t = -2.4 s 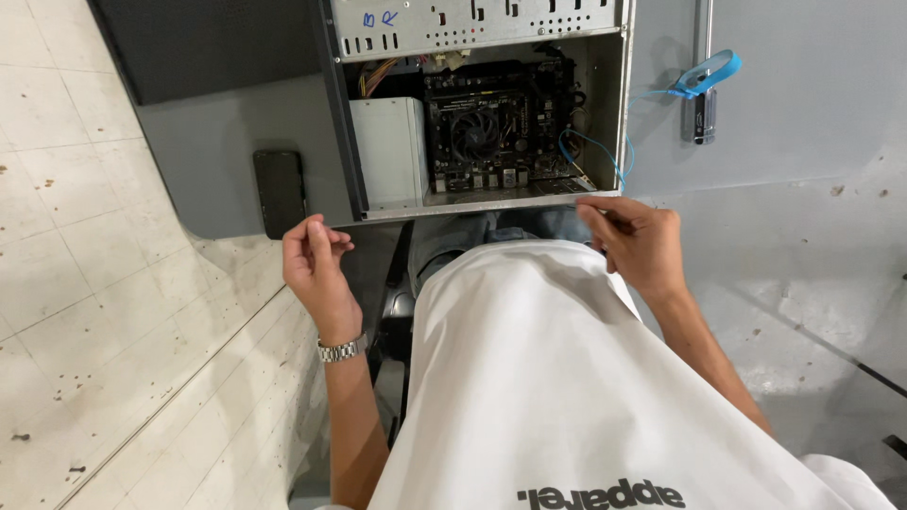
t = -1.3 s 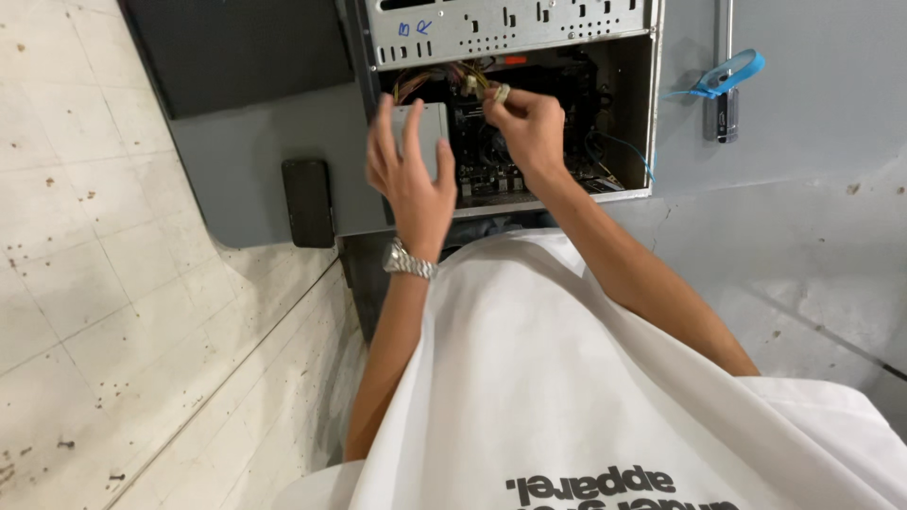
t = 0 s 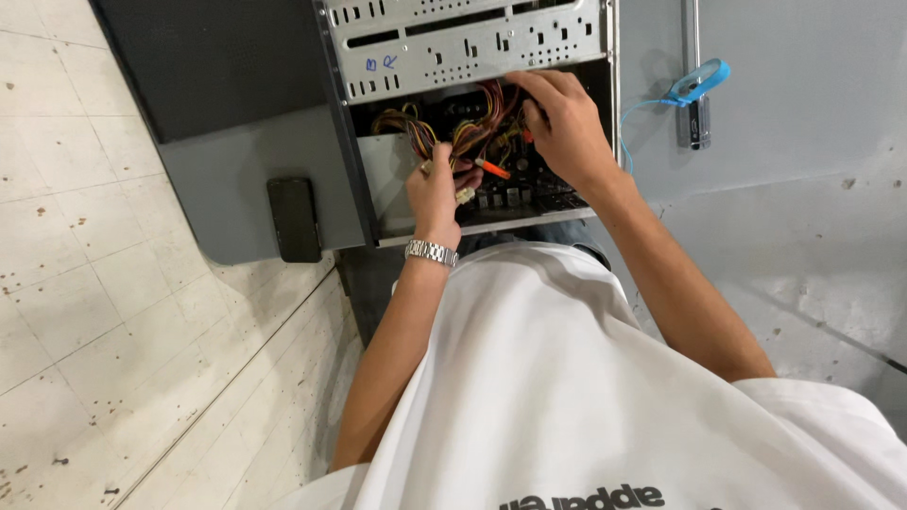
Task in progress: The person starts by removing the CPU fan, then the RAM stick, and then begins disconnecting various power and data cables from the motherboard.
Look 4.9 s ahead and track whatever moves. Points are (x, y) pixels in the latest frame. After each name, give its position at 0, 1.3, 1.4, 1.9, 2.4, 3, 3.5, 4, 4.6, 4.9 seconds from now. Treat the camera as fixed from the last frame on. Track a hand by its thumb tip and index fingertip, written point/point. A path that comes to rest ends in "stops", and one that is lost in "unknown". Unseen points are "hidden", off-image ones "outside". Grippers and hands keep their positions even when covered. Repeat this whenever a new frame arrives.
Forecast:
multicolored power supply cable bundle: (461, 135) (432, 95) (432, 89) (428, 98) (441, 117) (442, 118) (443, 107) stops
left hand: (454, 156)/(467, 168) (410, 109)/(441, 133) (416, 101)/(445, 129) (393, 95)/(440, 128) (409, 115)/(421, 128) (407, 120)/(422, 129) (409, 109)/(427, 139) (443, 153)/(459, 137) (467, 111)/(458, 121) (460, 120)/(452, 117)
right hand: (532, 109)/(512, 82) (492, 137)/(489, 105) (490, 137)/(495, 114) (499, 110)/(510, 103) (490, 115)/(485, 102) (484, 106)/(496, 99) (503, 116)/(498, 107) (524, 120)/(508, 99) (518, 149)/(500, 116) (511, 117)/(508, 119)

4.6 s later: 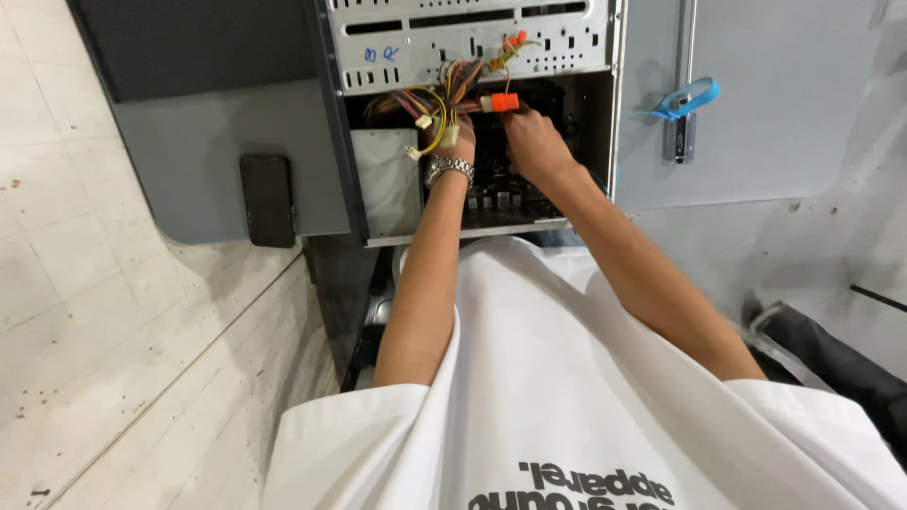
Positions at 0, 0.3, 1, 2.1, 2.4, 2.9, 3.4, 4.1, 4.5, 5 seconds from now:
multicolored power supply cable bundle: (453, 96) (453, 96) (453, 96) (453, 96) (453, 96) (464, 114) (467, 121) (457, 113) (463, 108) (452, 115)
left hand: (467, 104)/(456, 114) (457, 112)/(449, 109) (474, 104)/(452, 90) (484, 179)/(483, 161) (373, 157)/(382, 127) (415, 159)/(449, 123) (434, 170)/(447, 137) (426, 132)/(405, 112) (451, 154)/(462, 124) (441, 153)/(430, 128)
right hand: (517, 149)/(502, 114) (512, 116)/(509, 117) (510, 98)/(506, 105) (593, 159)/(592, 140) (581, 139)/(583, 110) (541, 123)/(532, 111) (522, 152)/(518, 138) (496, 153)/(492, 143) (499, 145)/(499, 134) (498, 148)/(507, 129)

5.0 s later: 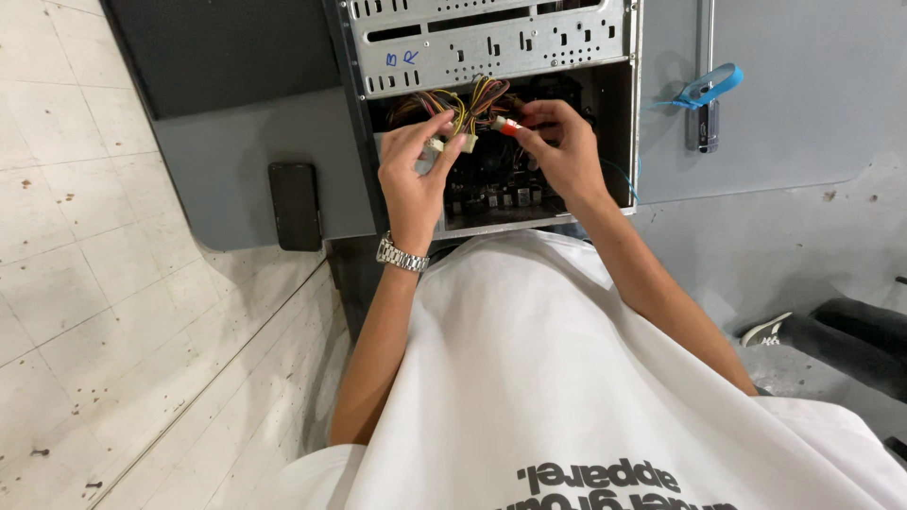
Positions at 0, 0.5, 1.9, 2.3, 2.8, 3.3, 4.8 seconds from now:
multicolored power supply cable bundle: (472, 106) (468, 107) (457, 112) (467, 106) (473, 110) (471, 118) (440, 122)
left hand: (464, 143)/(452, 118) (436, 159)/(440, 151) (429, 152)/(410, 135) (438, 148)/(410, 109) (424, 134)/(435, 110) (441, 148)/(434, 126) (459, 164)/(457, 148)
right hand: (519, 137)/(527, 118) (475, 165)/(464, 157) (452, 170)/(471, 171) (484, 149)/(494, 148) (502, 150)/(506, 150) (522, 153)/(529, 104) (448, 108)/(441, 109)

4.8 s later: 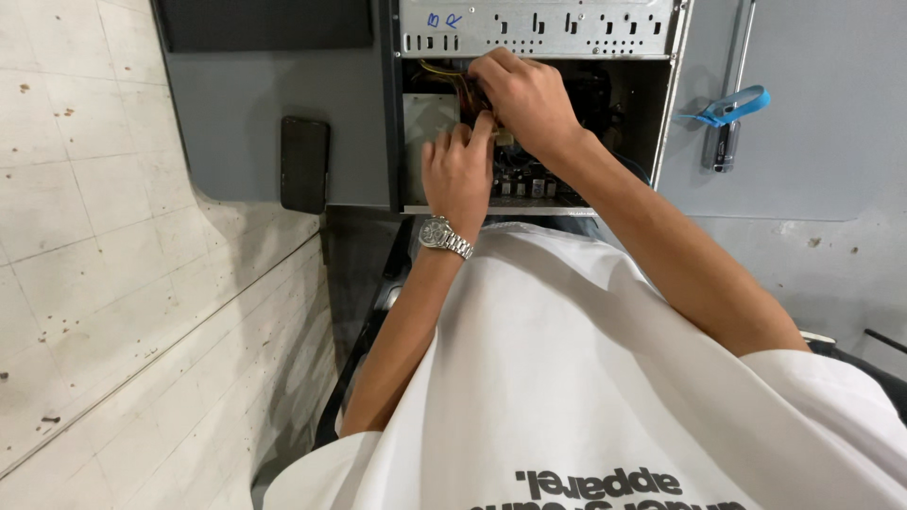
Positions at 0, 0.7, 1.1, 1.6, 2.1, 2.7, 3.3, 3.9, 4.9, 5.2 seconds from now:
multicolored power supply cable bundle: (472, 96) (488, 95) (481, 92) (490, 96) (492, 96) (488, 103) (504, 88) (494, 87) (502, 91) (500, 94)
left hand: (487, 140)/(488, 123) (505, 149)/(490, 99) (513, 137)/(471, 105) (500, 102)/(505, 109) (523, 117)/(509, 102) (496, 82)/(510, 80) (498, 192)/(492, 178) (497, 196)/(487, 158) (508, 179)/(506, 151) (509, 182)/(508, 152)
right hand: (486, 81)/(479, 80) (507, 152)/(485, 68) (516, 128)/(491, 86) (522, 125)/(490, 97) (524, 126)/(498, 111) (524, 141)/(502, 110) (547, 92)/(549, 104) (507, 85)/(543, 54) (514, 137)/(513, 97) (516, 131)/(519, 92)

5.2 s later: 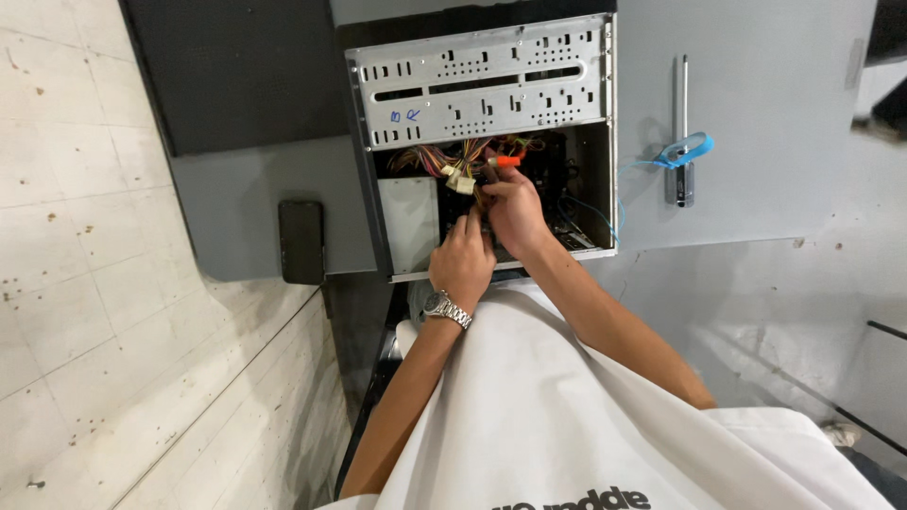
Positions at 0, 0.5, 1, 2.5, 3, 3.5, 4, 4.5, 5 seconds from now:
multicolored power supply cable bundle: (465, 166) (466, 163) (461, 162) (431, 158) (444, 158) (432, 165) (425, 164) (432, 166) (432, 162)
left hand: (483, 242)/(478, 215) (478, 237)/(478, 215) (478, 239)/(477, 215) (489, 243)/(484, 245) (485, 244)/(482, 225) (471, 251)/(470, 231) (447, 199)/(449, 179) (433, 199)/(389, 154) (422, 196)/(398, 183)
right hand: (484, 194)/(483, 160) (500, 175)/(518, 145) (490, 168)/(487, 154) (436, 207)/(446, 152) (478, 208)/(466, 172) (481, 163)/(467, 129) (457, 205)/(430, 172) (463, 216)/(457, 205) (484, 230)/(460, 230)

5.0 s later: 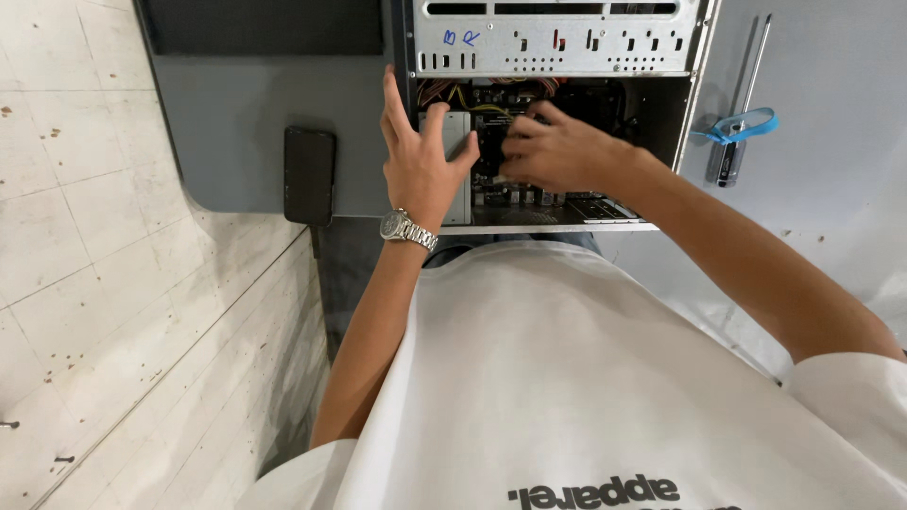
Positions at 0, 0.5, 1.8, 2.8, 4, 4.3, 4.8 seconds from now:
right hand: (529, 186)/(502, 183) (500, 193)/(494, 192) (511, 193)/(508, 196) (502, 198)/(503, 199) (511, 199)/(506, 203) stops

